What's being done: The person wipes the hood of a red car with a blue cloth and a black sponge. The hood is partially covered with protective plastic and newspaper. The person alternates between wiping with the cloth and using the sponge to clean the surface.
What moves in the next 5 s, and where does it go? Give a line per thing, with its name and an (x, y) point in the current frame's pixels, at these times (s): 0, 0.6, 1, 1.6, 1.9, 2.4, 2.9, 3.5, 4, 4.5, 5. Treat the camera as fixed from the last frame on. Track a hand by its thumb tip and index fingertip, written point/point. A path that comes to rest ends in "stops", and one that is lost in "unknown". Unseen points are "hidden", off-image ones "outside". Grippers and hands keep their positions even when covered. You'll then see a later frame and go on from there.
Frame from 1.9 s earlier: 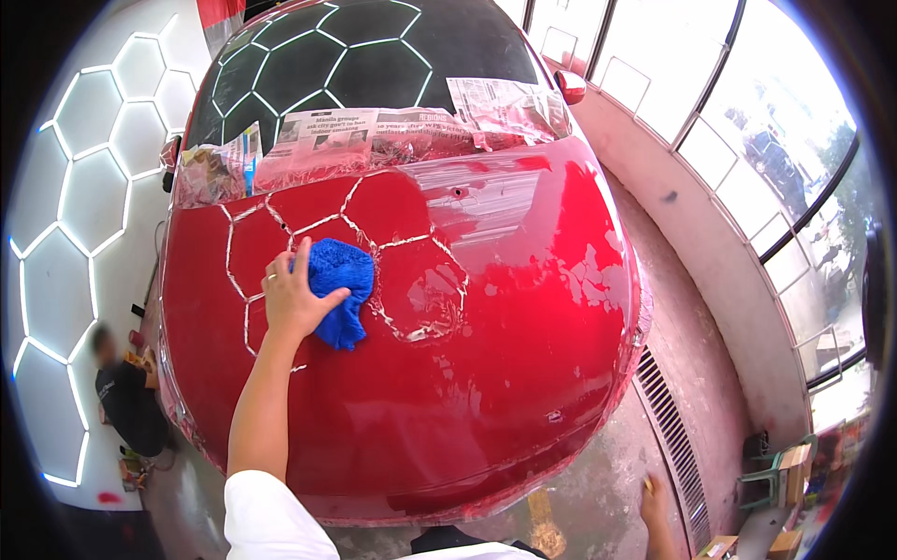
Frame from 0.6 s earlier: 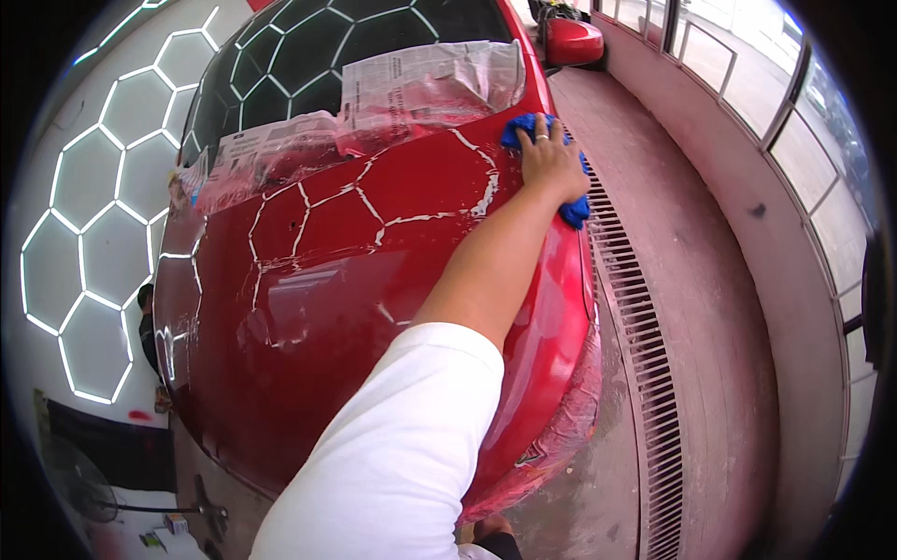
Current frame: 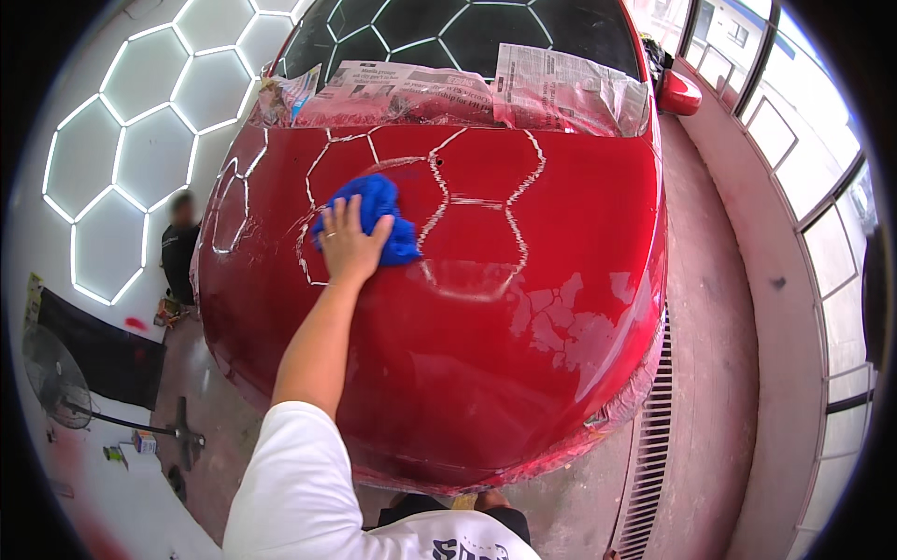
blue microfiber cloth: (370, 220) (492, 278) (572, 385) (246, 326) (301, 387) (498, 426) (651, 322) (660, 344) (369, 355) (297, 289) (295, 280)
black and yellow sanding pad: hidden outside outside outside outside outside outside outside (601, 475) (531, 408) (494, 435)
left hand: (389, 220)/(351, 197) (527, 302)/(516, 243) (586, 416)/(602, 378) (256, 325)/(237, 309) (336, 409)/(301, 362) (500, 451)/(529, 419) (625, 324)/(639, 303) (623, 338)/(638, 334) (360, 349)/(362, 327) (314, 276)/(298, 249) (306, 265)/(291, 240)
right hand: (607, 550)/(606, 550) outside outside outside outside outside outside outside (613, 478)/(613, 467) (495, 410)/(521, 384) (453, 434)/(481, 418)

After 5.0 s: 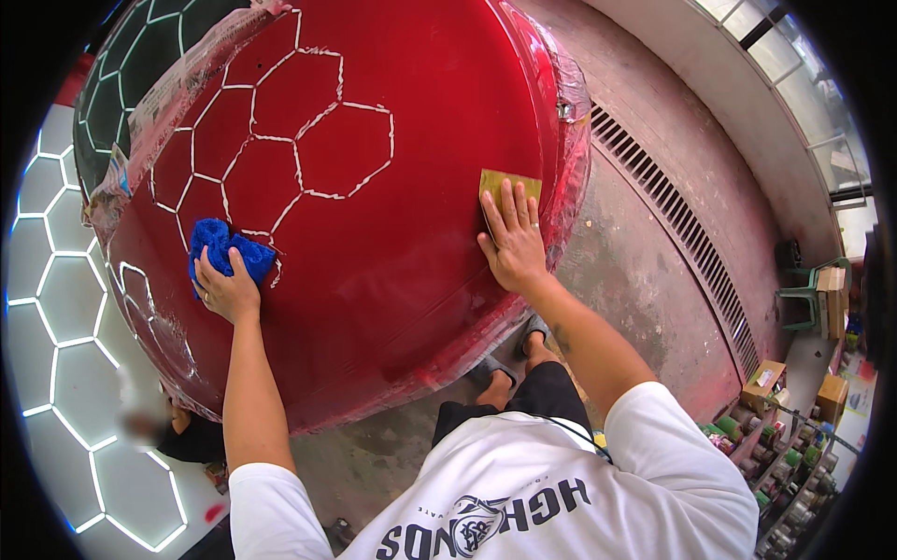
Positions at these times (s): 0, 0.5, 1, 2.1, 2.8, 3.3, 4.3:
blue microfiber cloth: (228, 255) (228, 247) (226, 252) (215, 284) (215, 284) (215, 284) (304, 183)
black and yellow sanding pad: (510, 196) (489, 60) outside (512, 278) (488, 327) (455, 338) (673, 472)
left hand: (231, 249)/(202, 248) (237, 254)/(208, 251) (231, 271)/(205, 268) (491, 303)/(474, 285) (465, 319)/(459, 308) (426, 330)/(429, 335) (344, 179)/(305, 150)
right hand: (480, 234)/(485, 193) (463, 85)/(465, 55) outside (538, 245)/(509, 246) (485, 290)/(481, 283) (460, 295)/(468, 289) (680, 476)/(693, 476)

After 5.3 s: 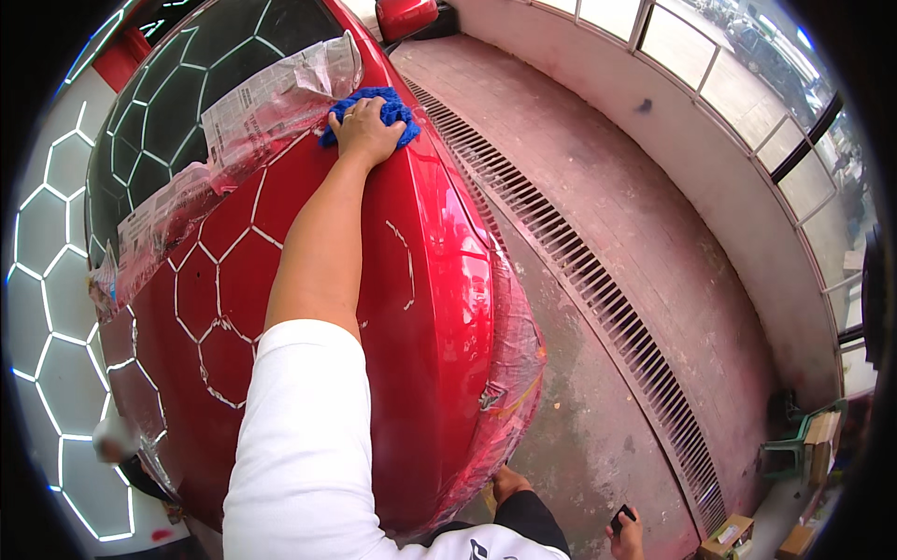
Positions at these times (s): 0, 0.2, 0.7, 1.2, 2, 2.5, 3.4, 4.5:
blue microfiber cloth: (373, 116) (369, 181) (211, 397) stops
black and yellow sanding pad: (622, 519) (629, 450) (415, 370) (422, 451) (383, 119) (391, 157) (425, 356) (421, 332)
left hand: (400, 122)/(379, 100) (388, 194)/(372, 164) (232, 387)/(210, 370) (232, 390)/(206, 372) (230, 422)/(206, 399) (226, 416)/(202, 393) (226, 384)/(201, 366) (226, 387)/(201, 369)
right hand: (620, 512)/(624, 501) (638, 443)/(639, 431) (397, 400)/(406, 364) (407, 476)/(414, 449) (373, 141)/(382, 117) (382, 184)/(391, 155) (411, 390)/(424, 355) (415, 369)/(421, 327)

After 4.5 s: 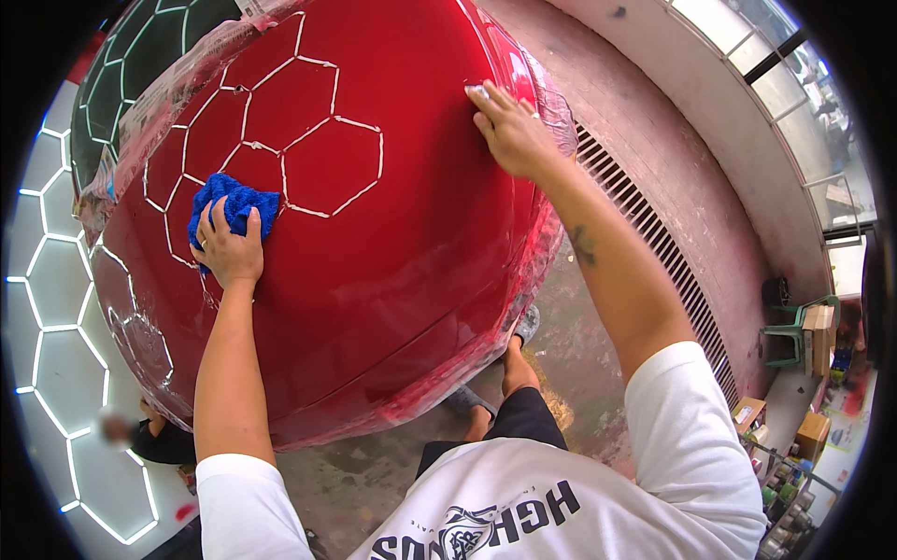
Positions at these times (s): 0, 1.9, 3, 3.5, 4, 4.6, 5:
blue microfiber cloth: (231, 214) (229, 223) (231, 232) (231, 223) (232, 219) (232, 228) (231, 221)
black and yellow sanding pad: (475, 88) (490, 144) outside (445, 25) (495, 254) (423, 2) outside
left hand: (249, 212)/(219, 201) (250, 223)/(222, 208) (256, 247)/(225, 228) (251, 232)/(223, 213) (253, 222)/(225, 209) (257, 242)/(227, 219) (254, 241)/(222, 220)
right hand: (473, 119)/(471, 92) (478, 183)/(482, 146) outside (442, 47)/(442, 29) (480, 295)/(483, 255) (419, 20)/(420, 6) outside

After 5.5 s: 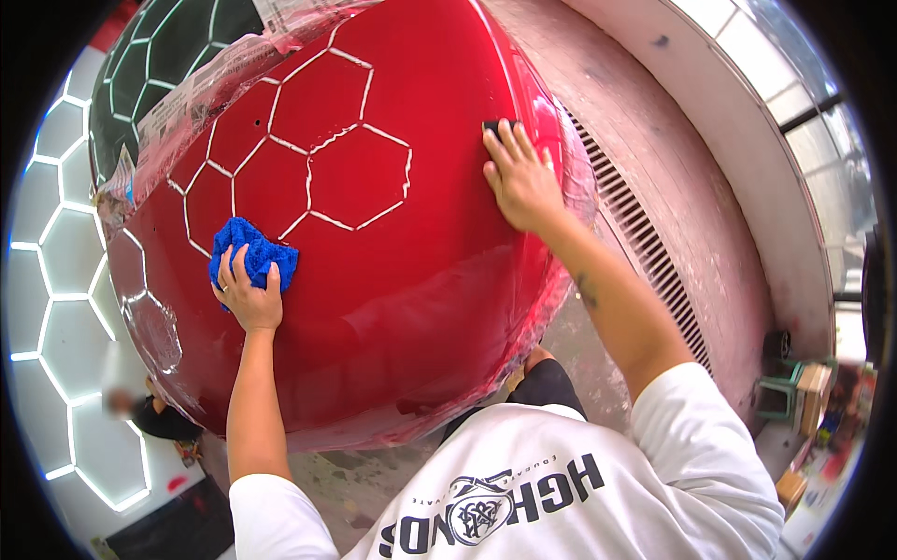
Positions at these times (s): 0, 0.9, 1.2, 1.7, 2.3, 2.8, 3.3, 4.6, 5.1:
black and yellow sanding pad: (498, 129) (469, 123) (430, 8) (466, 48) (494, 310) (458, 42) outside (469, 44) outside
left hand: (270, 265)/(244, 245) (277, 263)/(249, 244) (277, 279)/(247, 257) (273, 269)/(246, 247) (277, 251)/(249, 235) (279, 274)/(250, 251) (275, 281)/(244, 258) (280, 275)/(251, 252) (278, 283)/(246, 261)
right hand: (486, 166)/(490, 134) (458, 161)/(462, 126) (427, 26)/(430, 9) (458, 71)/(461, 50) (475, 343)/(482, 308) (450, 68)/(455, 45) (436, 6)/outside (462, 68)/(467, 46) (439, 5)/outside

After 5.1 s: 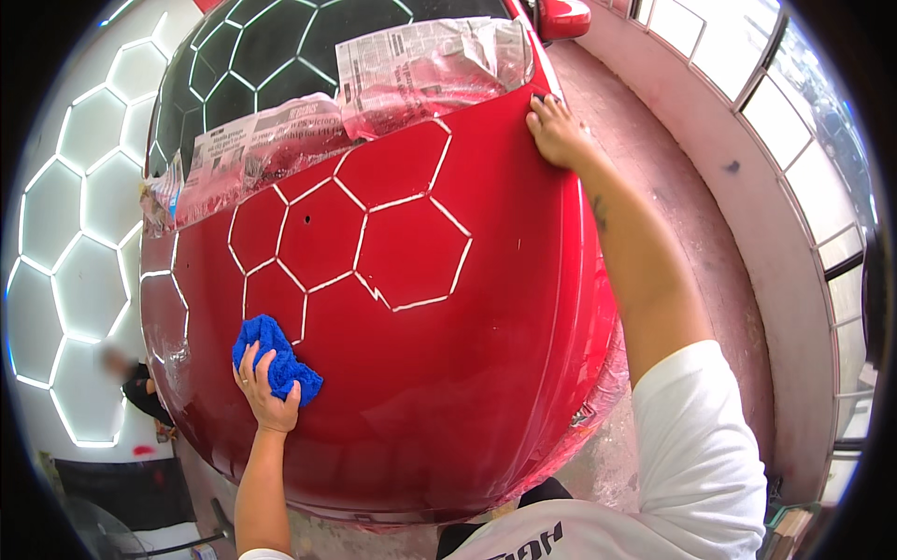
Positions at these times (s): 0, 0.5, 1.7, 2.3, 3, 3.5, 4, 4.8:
blue microfiber cloth: (275, 358) (279, 345) (280, 349) (282, 346) (284, 338) (282, 347) (272, 369) (293, 357)
black and yellow sanding pad: (542, 99) (553, 339) (552, 164) (560, 120) (502, 456) (534, 233) (523, 311) (499, 420)
left hand: (299, 381)/(272, 351) (303, 362)/(277, 337) (303, 374)/(278, 345) (304, 376)/(276, 347) (310, 351)/(283, 327) (308, 366)/(281, 340) (303, 387)/(276, 358) (332, 379)/(297, 339)
right hand: (532, 118)/(538, 101) (526, 374)/(542, 337) (535, 190)/(545, 163) (535, 146)/(543, 124) (473, 482)/(490, 456) (516, 268)/(530, 232) (517, 105)/(520, 89) (483, 445)/(495, 413)

